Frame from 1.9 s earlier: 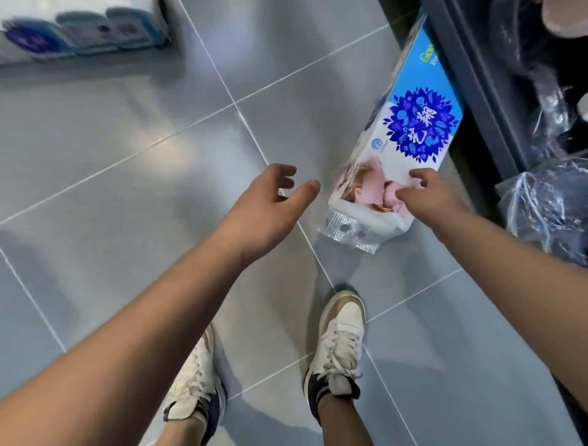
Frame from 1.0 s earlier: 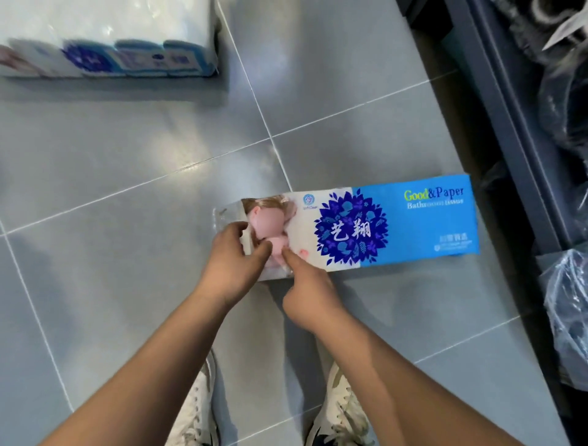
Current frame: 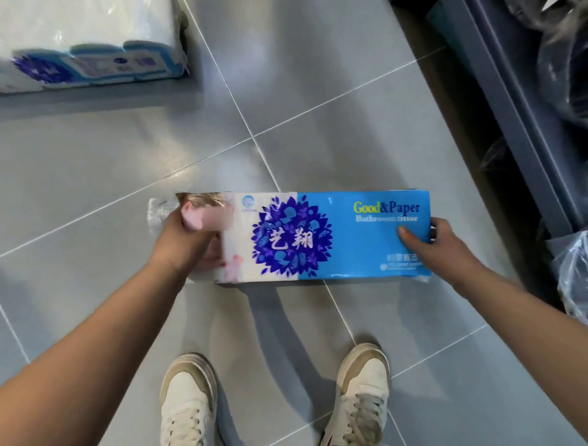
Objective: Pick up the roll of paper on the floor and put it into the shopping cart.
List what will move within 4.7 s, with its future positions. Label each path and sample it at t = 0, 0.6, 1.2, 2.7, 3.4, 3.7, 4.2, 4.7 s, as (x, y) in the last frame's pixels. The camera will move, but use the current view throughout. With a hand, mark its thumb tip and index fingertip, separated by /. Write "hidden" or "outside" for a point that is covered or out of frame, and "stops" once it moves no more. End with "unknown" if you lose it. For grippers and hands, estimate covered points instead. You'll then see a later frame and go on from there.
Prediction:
blue and white toilet paper pack: (308, 235) (278, 210) (268, 193) hidden hidden hidden hidden hidden
left hand: (225, 219)/(216, 216) (192, 195)/(171, 182) (179, 226)/(145, 194) unknown
right hand: (396, 230)/(417, 224) (358, 197)/(389, 191) (358, 235)/(398, 200) unknown

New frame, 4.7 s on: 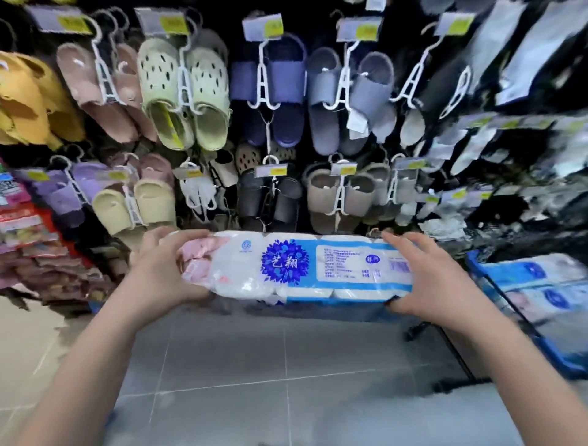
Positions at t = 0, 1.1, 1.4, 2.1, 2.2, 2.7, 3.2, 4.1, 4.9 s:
blue and white toilet paper pack: (296, 271) outside outside outside outside outside outside outside outside
left hand: (213, 298)/(213, 237) outside outside outside outside outside outside/(566, 270) outside outside
right hand: (385, 307)/(380, 232) outside outside outside outside outside outside outside outside

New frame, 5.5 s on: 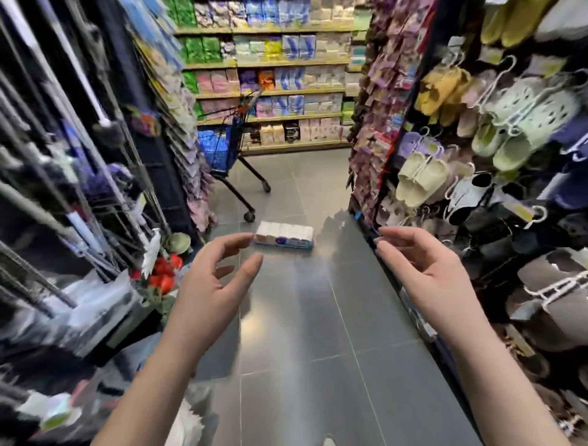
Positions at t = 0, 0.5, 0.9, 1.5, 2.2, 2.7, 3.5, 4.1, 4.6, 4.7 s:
left hand: (260, 257)/(256, 240) (284, 171)/(281, 162) (260, 137)/(259, 131) (247, 112)/(247, 109) (269, 103)/(268, 102) (267, 130)/(267, 130) (272, 208)/(270, 209) (268, 225)/(260, 223) (270, 221)/(262, 222) (270, 219)/(262, 219)
right hand: (380, 247)/(379, 235) (360, 173)/(358, 168) (317, 138)/(316, 135) (282, 115)/(281, 114) (296, 108)/(296, 109) (297, 134)/(297, 135) (296, 211)/(299, 212) (301, 228)/(312, 229) (299, 221)/(310, 224) (300, 218)/(311, 220)

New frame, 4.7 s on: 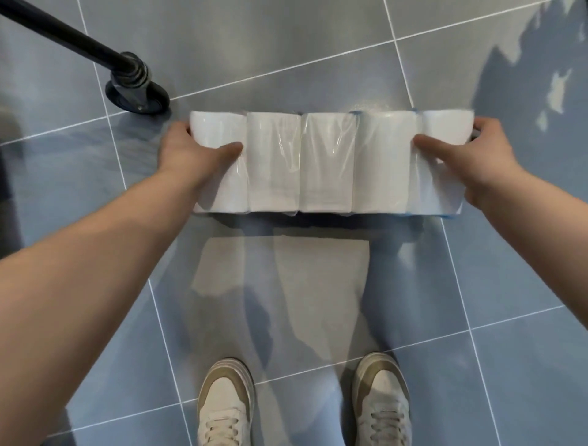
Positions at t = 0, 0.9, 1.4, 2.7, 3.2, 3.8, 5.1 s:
blue and white toilet paper pack: (329, 163) (317, 209) (321, 177) hidden hidden hidden hidden
left hand: (244, 142)/(204, 131) (250, 238)/(212, 155) (217, 212)/(182, 113) unknown
right hand: (413, 136)/(455, 122) (402, 252)/(445, 168) (446, 232)/(485, 125) unknown

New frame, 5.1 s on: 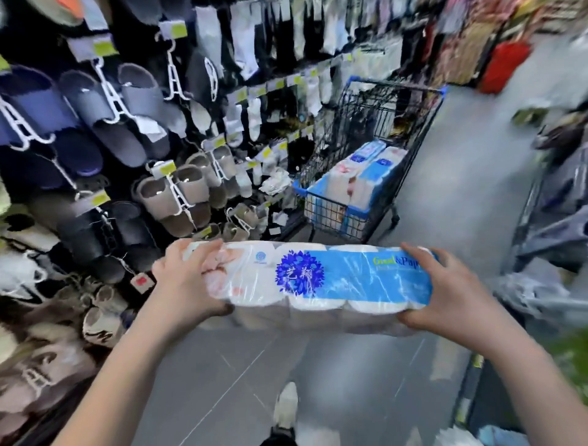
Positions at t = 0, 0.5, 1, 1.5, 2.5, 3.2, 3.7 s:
blue and white toilet paper pack: (308, 285) (376, 191) (429, 165) (450, 136) (364, 110) (343, 133) (343, 148)
left hand: (234, 309)/(224, 243) (321, 194)/(325, 152) (382, 163)/(386, 136) (411, 141)/(400, 119) (349, 128)/(329, 112) (340, 148)/(318, 139) (340, 158)/(319, 153)
right hand: (401, 318)/(399, 248) (438, 227)/(457, 183) (482, 194)/(497, 165) (505, 146)/(501, 126) (396, 105)/(381, 87) (361, 129)/(343, 115) (361, 145)/(346, 136)

